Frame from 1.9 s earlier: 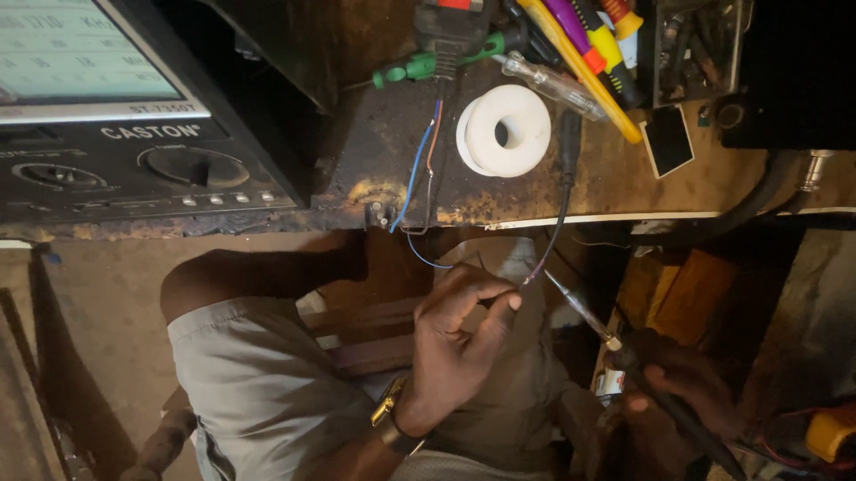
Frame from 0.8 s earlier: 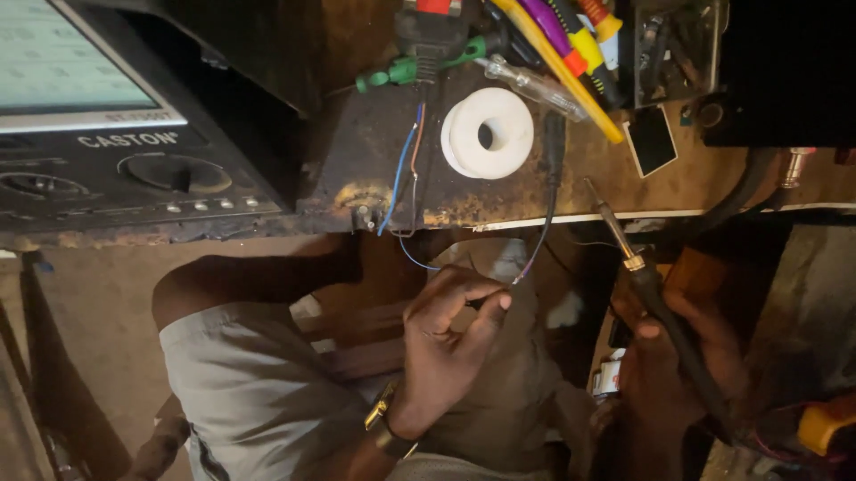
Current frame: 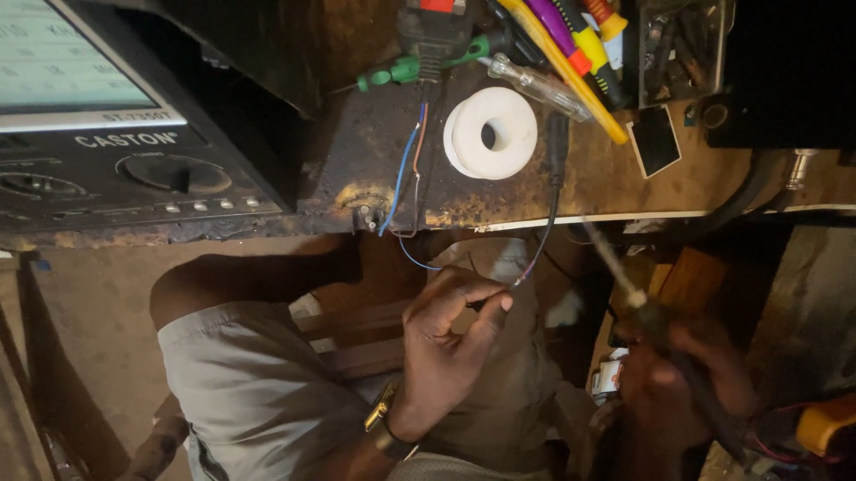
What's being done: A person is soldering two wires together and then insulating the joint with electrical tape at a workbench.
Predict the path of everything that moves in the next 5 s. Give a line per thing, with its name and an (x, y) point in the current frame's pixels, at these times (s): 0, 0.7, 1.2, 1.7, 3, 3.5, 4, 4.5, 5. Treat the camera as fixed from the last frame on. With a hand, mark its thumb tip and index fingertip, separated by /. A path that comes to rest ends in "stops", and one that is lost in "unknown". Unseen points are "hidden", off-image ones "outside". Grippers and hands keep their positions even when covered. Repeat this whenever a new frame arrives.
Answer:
soldering iron with black handle: (653, 321) (619, 371) (613, 368) (611, 369) (624, 370) (632, 359) (738, 348) outside hidden
thin wires with black connector cable: (527, 273) (526, 272) (525, 272) (526, 271) (527, 274) (527, 270) (515, 277) (509, 257) (509, 258)
left hand: (506, 297)/(506, 299) (508, 297)/(506, 304) (505, 297)/(505, 307) (506, 298)/(505, 302) (504, 299)/(504, 300) (502, 297)/(504, 294) (494, 303)/(496, 303) (476, 286)/(484, 285) (479, 285)/(485, 283)
right hand: (666, 352)/(651, 341) (625, 403)/(633, 396) (625, 406)/(617, 389) (628, 413)/(619, 399) (637, 396)/(647, 421) (656, 393)/(659, 390) (763, 368)/(748, 368) outside outside

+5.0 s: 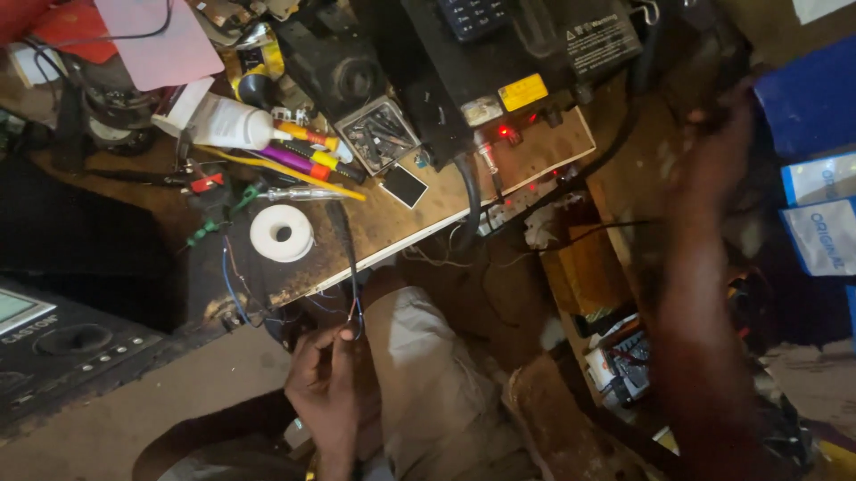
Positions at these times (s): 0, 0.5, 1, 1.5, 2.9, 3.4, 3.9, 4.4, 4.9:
thin wires with black connector cable: (356, 305) (357, 303) (356, 305) (356, 316) (355, 299) (351, 307) (338, 301) stops
left hand: (342, 334)/(347, 331) (346, 331)/(355, 329) (349, 332)/(352, 324) (347, 334)/(352, 326) (339, 329)/(339, 324) (307, 342)/(299, 335) (214, 273)/(213, 253) (221, 265)/(233, 248) (311, 350)/(305, 331)
right hand: (712, 110)/(726, 93) (697, 99)/(670, 95) (482, 349)/(476, 324) (310, 257)/(280, 238) (373, 309)/(363, 294) (350, 272)/(343, 277) (327, 278)/(328, 279) (341, 268)/(328, 272) (338, 279)/(329, 280)

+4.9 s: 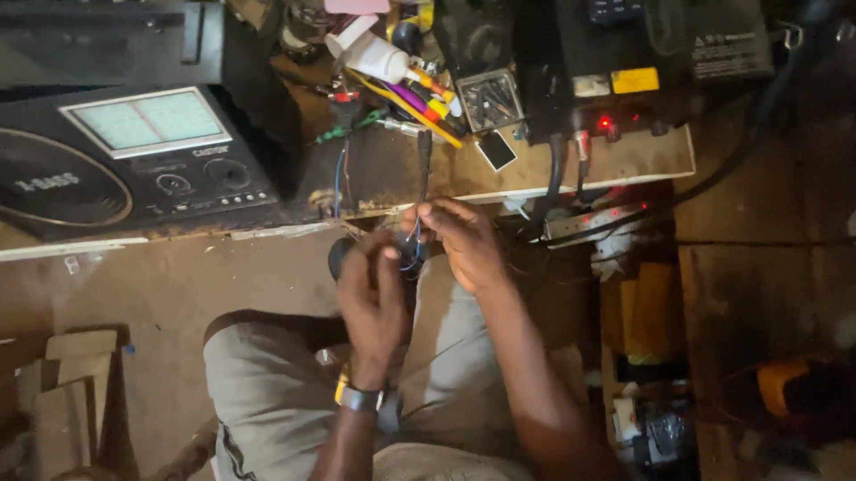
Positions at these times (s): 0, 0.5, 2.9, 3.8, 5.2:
thin wires with black connector cable: (416, 231) (396, 274) (357, 351) outside (350, 459)
left hand: (384, 248)/(385, 233) (392, 293)/(396, 297) (349, 346)/(363, 337) outside outside/(347, 479)
right hand: (421, 209)/(412, 210) (392, 254)/(383, 253) unknown

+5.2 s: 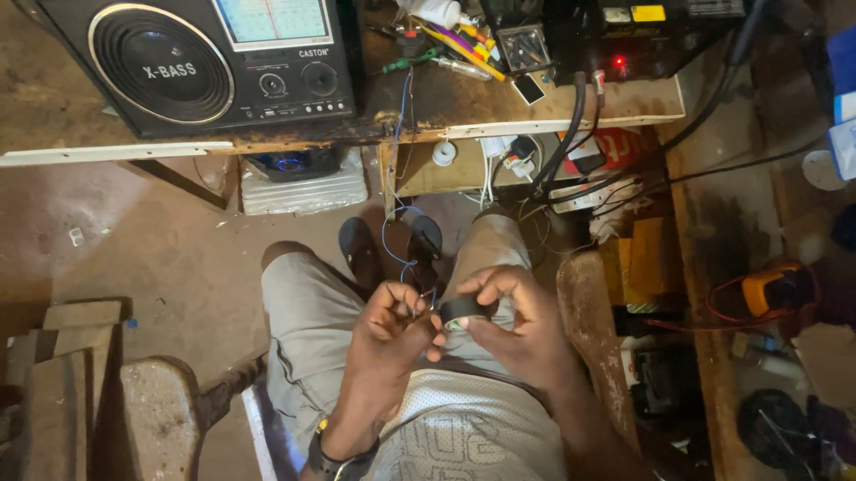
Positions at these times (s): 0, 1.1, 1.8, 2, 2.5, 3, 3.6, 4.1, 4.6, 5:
thin wires with black connector cable: (423, 297) (423, 294) (424, 295) (426, 299) (425, 299) (430, 307) (434, 313) (439, 323) (438, 330) (440, 333)
black electrical tape roll: (463, 311) (476, 313) (463, 312) (458, 309) (461, 307) (466, 312) (468, 324) (472, 332) (471, 338) (469, 339)
left hand: (440, 321)/(420, 312) (418, 310)/(422, 321) (423, 328)/(416, 325) (429, 329)/(421, 311) (438, 333)/(426, 299) (443, 335)/(440, 310) (444, 345)/(441, 318) (442, 333)/(440, 323) (445, 350)/(441, 333) (447, 350)/(442, 334)
right hand: (470, 318)/(483, 302) (495, 323)/(515, 303) (473, 325)/(486, 309) (467, 324)/(479, 306) (469, 318)/(485, 304) (476, 321)/(489, 305) (482, 335)/(491, 320) (483, 344)/(492, 326) (482, 351)/(493, 335) (479, 351)/(487, 335)

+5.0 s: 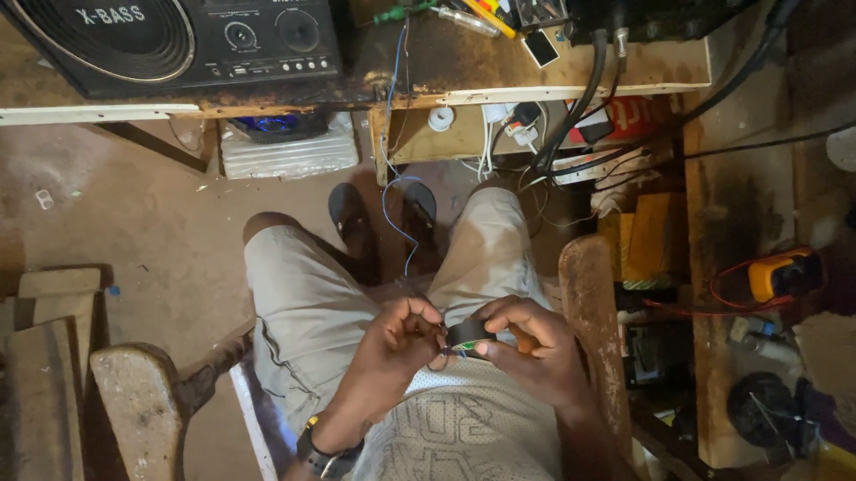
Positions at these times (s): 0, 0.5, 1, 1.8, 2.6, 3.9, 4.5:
thin wires with black connector cable: (437, 323) (446, 320) (446, 329) (429, 334) (433, 338) (427, 319) (409, 311)
black electrical tape roll: (469, 334) (472, 337) (475, 334) (465, 326) (413, 314) (451, 310) (422, 291)
left hand: (445, 342)/(440, 325) (448, 341)/(438, 327) (442, 338)/(437, 327) (440, 347)/(440, 344) (434, 351)/(432, 329) (419, 334)/(422, 321) (399, 308)/(403, 302)
right hand: (480, 347)/(488, 330) (483, 350)/(492, 334) (486, 346)/(494, 328) (472, 334)/(483, 313) (394, 286)/(401, 289) (432, 311)/(433, 316) (410, 341)/(413, 327)

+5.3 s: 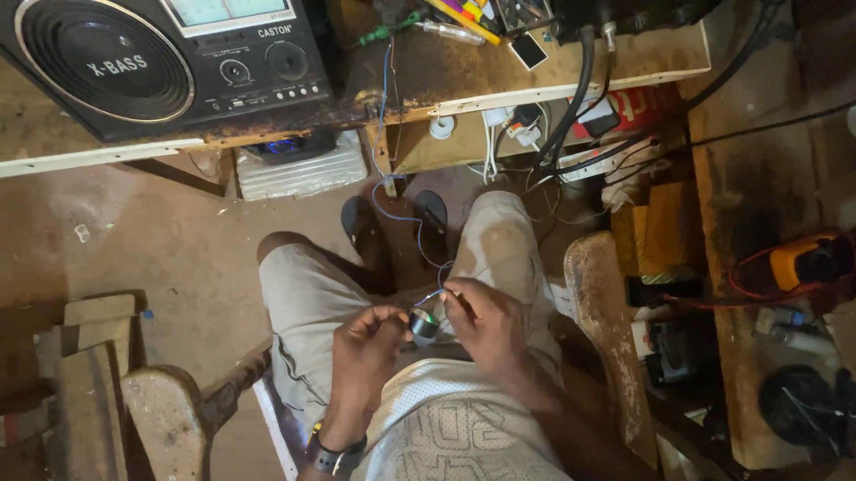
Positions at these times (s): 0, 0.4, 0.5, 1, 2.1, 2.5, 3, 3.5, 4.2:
thin wires with black connector cable: (428, 298) (423, 300) (420, 306) (417, 308) (418, 323) (419, 344) (406, 341) stops
black electrical tape roll: (424, 323) (421, 323) (422, 327) (428, 336) (450, 345) (425, 318) (404, 312) (393, 309) (400, 316)
left hand: (402, 319)/(409, 320) (402, 315)/(403, 315) (401, 321)/(405, 318) (405, 326)/(411, 325) (436, 359)/(432, 362) (429, 356)/(431, 353) (412, 345)/(417, 347) (409, 346)/(408, 344) (407, 342)/(407, 337)
right hand: (447, 296)/(449, 286) (425, 342)/(433, 311) (423, 347)/(426, 316) (433, 360)/(435, 332) (446, 328)/(446, 316) (441, 323)/(425, 287) (424, 325)/(407, 279) (410, 319)/(396, 277) (391, 308)/(383, 285)

